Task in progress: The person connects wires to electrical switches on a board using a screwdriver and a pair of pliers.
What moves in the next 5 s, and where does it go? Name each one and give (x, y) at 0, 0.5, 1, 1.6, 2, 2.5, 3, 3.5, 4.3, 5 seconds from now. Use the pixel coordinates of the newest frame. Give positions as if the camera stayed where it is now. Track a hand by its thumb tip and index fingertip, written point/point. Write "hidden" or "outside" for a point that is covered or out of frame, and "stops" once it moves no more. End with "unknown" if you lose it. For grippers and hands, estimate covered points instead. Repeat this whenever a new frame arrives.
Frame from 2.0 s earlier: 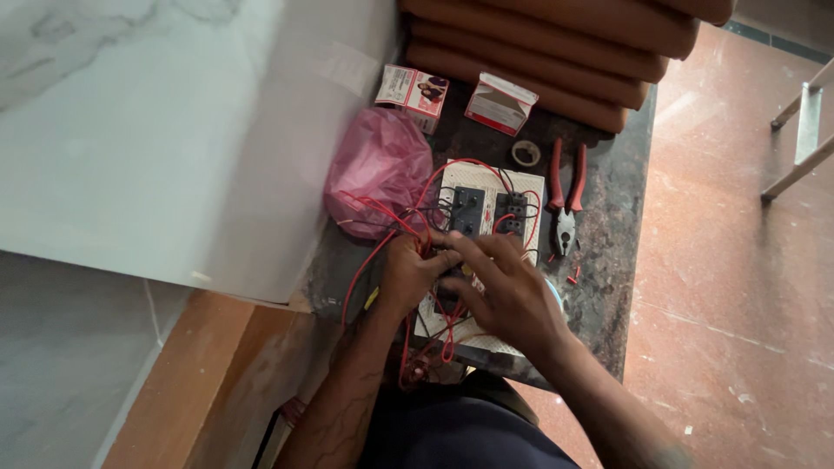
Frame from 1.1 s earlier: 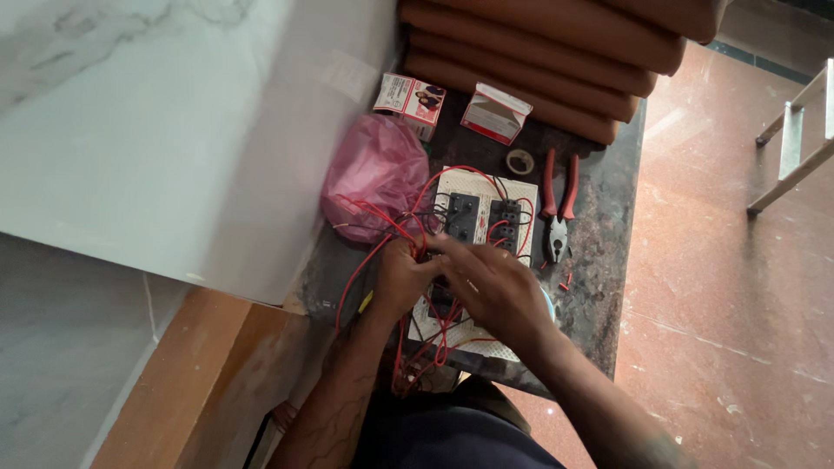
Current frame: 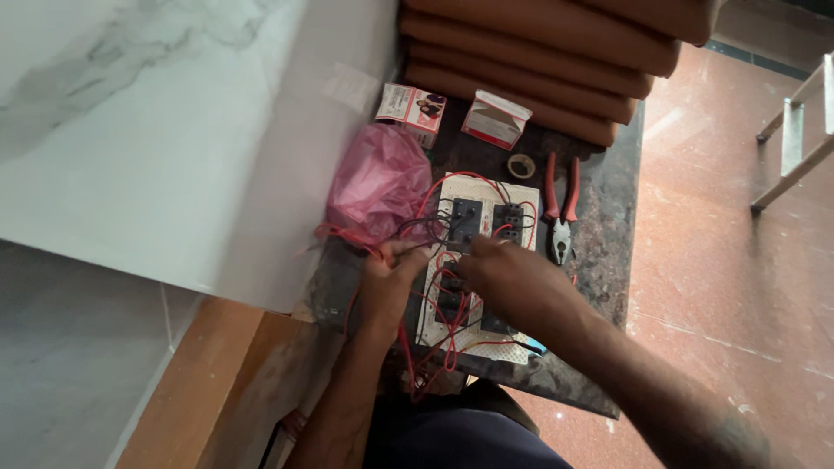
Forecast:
white switch board with black switches: (478, 266) (483, 272) (483, 277) (485, 278) (482, 281) (483, 271) (483, 271) (484, 275) (486, 268) (497, 267)
yellow tester screwdriver: (459, 271) (464, 279) (480, 286) (493, 289) (493, 288) (483, 287) hidden hidden (572, 229) (549, 272)
bunch of short red wires: (365, 246) (406, 234) (397, 231) (401, 235) (400, 234) (402, 229) (400, 229) (402, 232) (395, 230) (408, 237)
left hand: (427, 254)/(421, 255) (444, 264)/(415, 278) (442, 256)/(438, 271) (441, 254)/(426, 287) (448, 255)/(459, 259) (446, 249)/(457, 253) (445, 247)/(451, 253) (445, 250)/(452, 257) (435, 249)/(426, 267) (452, 253)/(451, 263)
right hand: (471, 278)/(475, 278) (472, 285)/(471, 279) (484, 290)/(480, 287) (496, 287)/(493, 290) (494, 296)/(503, 288) (497, 293)/(516, 285) (503, 281)/(523, 278) (504, 290)/(513, 289) (553, 248)/(560, 252) (537, 276)/(535, 298)

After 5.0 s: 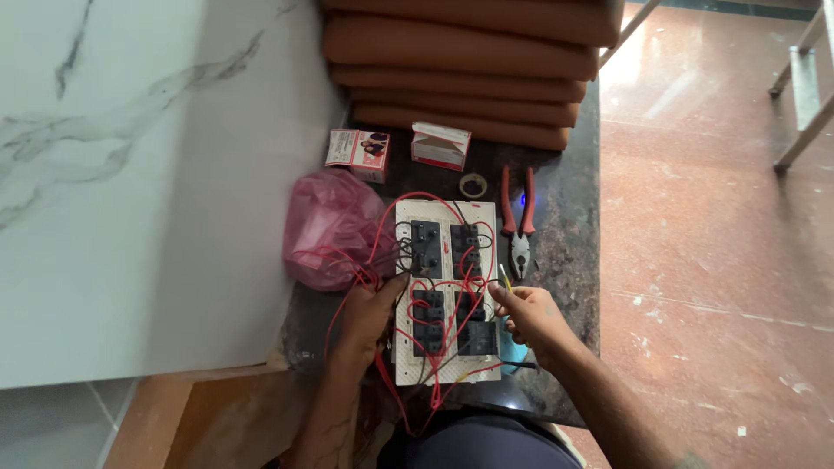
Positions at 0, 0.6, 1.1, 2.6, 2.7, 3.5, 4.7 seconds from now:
yellow tester screwdriver: (506, 280) (518, 281) (513, 281) (504, 274) (523, 265) (502, 205) (474, 219)
bunch of short red wires: (358, 271) (368, 268) (360, 258) (385, 307) (368, 311) (389, 278) (400, 267)
left hand: (403, 279)/(408, 287) (418, 293)/(415, 289) (408, 277)/(408, 274) (427, 302)/(449, 300) (412, 300)/(433, 296) (436, 271)/(459, 278) (439, 264)/(461, 272)
right hand: (493, 286)/(497, 308) (499, 288)/(499, 288) (498, 290)/(500, 287) (493, 268)/(481, 277) (505, 264)/(500, 271) (492, 223)/(499, 223) (473, 231)/(482, 231)

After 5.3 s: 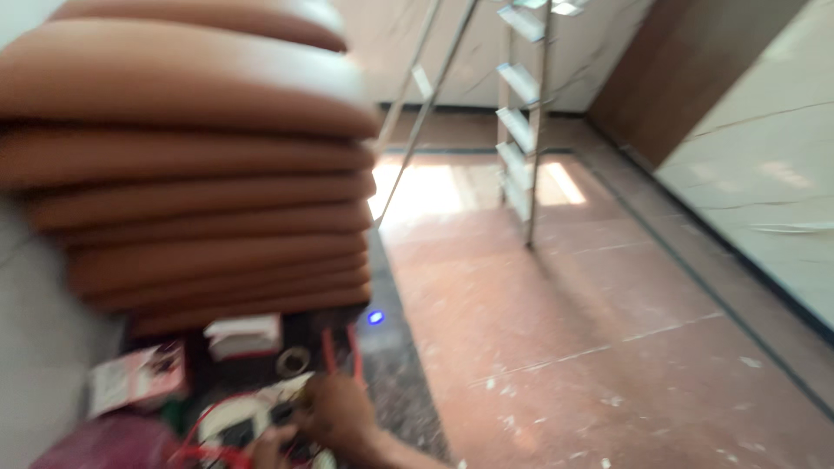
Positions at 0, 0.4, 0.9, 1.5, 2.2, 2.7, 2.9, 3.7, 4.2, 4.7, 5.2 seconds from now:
yellow tester screwdriver: (300, 395) (299, 393) (300, 397) (311, 382) (309, 383) (302, 390) (311, 396) (319, 393) (298, 350) (345, 361) (300, 416)
bunch of short red wires: (215, 456) (217, 451) (221, 445) (225, 436) (226, 445) (229, 458) outside outside outside outside outside
left hand: (272, 375)/(292, 374) (286, 347)/(302, 350) (293, 363)/(309, 366) (266, 420)/(285, 418) (267, 428)/(287, 425) (268, 434)/(287, 429) (270, 453)/(286, 438) outside outside outside (332, 446)/(337, 443)
right hand: (299, 413)/(308, 405) (312, 402)/(308, 393) (311, 404)/(307, 396) (304, 398)/(316, 395) (306, 401)/(320, 397) (306, 401)/(318, 395) (307, 402)/(318, 395) (326, 402)/(332, 383) (305, 366)/(305, 359) (361, 387)/(353, 393) (319, 430)/(326, 434)

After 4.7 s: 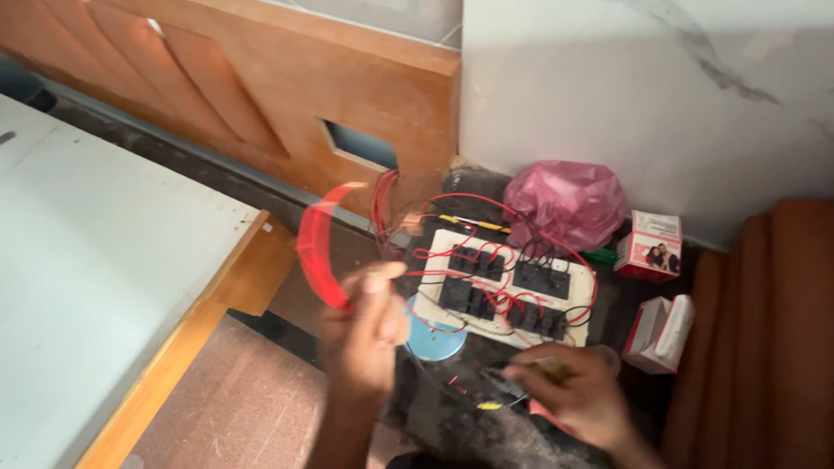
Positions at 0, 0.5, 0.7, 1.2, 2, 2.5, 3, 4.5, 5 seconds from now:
yellow tester screwdriver: (553, 371) (525, 304) (548, 321) (592, 350) (582, 381) (598, 392) (588, 387) hidden hidden
bunch of short red wires: (317, 254) (457, 311) (470, 312) (503, 323) (515, 331) (496, 309) (479, 307) hidden hidden
left hand: (375, 285)/(398, 276) (487, 318)/(486, 326) (507, 338)/(504, 341) (523, 341)/(528, 331) (546, 347)/(550, 352) (543, 325)/(545, 321) (529, 308)/(531, 308) unknown
right hand: (519, 371)/(517, 363) (505, 313)/(499, 319) (521, 326)/(514, 327) (564, 347)/(556, 345) (552, 369)/(549, 358) (561, 380)/(559, 367) (554, 382)/(548, 377) unknown

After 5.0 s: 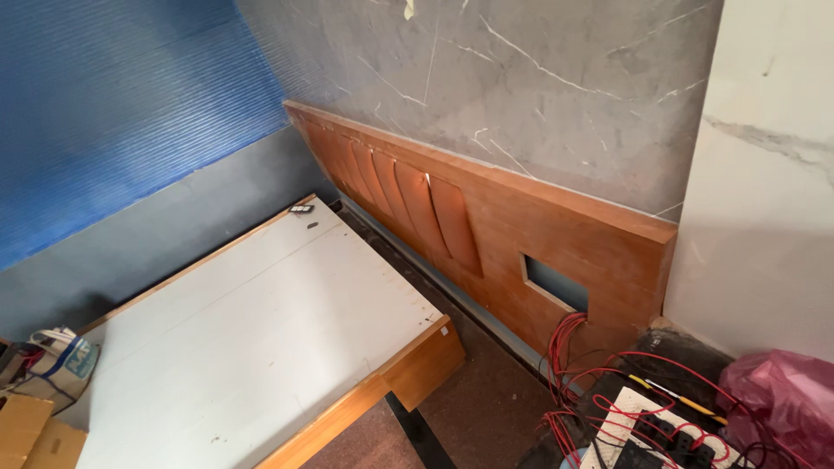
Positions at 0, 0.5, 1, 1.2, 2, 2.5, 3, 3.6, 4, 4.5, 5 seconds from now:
bunch of short red wires: hidden hidden outside outside outside outside outside (703, 467) outside (692, 463) (696, 465)

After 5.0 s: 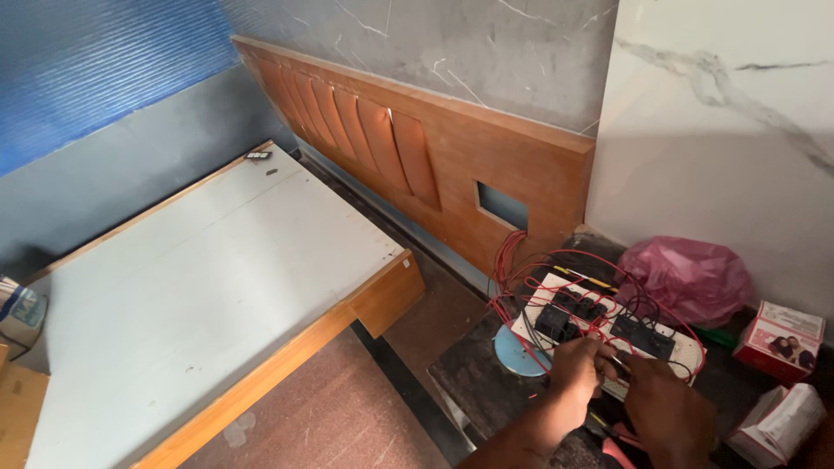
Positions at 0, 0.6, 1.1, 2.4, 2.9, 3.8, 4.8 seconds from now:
yellow tester screwdriver: (622, 366) (625, 411) (655, 402) (660, 393) (663, 387) (622, 392) (623, 389)
bunch of short red wires: (596, 326) (615, 330) (634, 368) (602, 364) (601, 357) (591, 353) (597, 357)
left hand: (591, 337)/(611, 355) (617, 350)/(625, 344) (626, 400)/(622, 393) (606, 387)/(601, 387) (606, 385)/(602, 376) stops
right hand: (643, 378)/(629, 360) (622, 433)/(632, 407) (631, 383)/(622, 388) (634, 379)/(642, 382) (630, 379)/(629, 379) (628, 408)/(634, 386) (638, 400)/(642, 391)

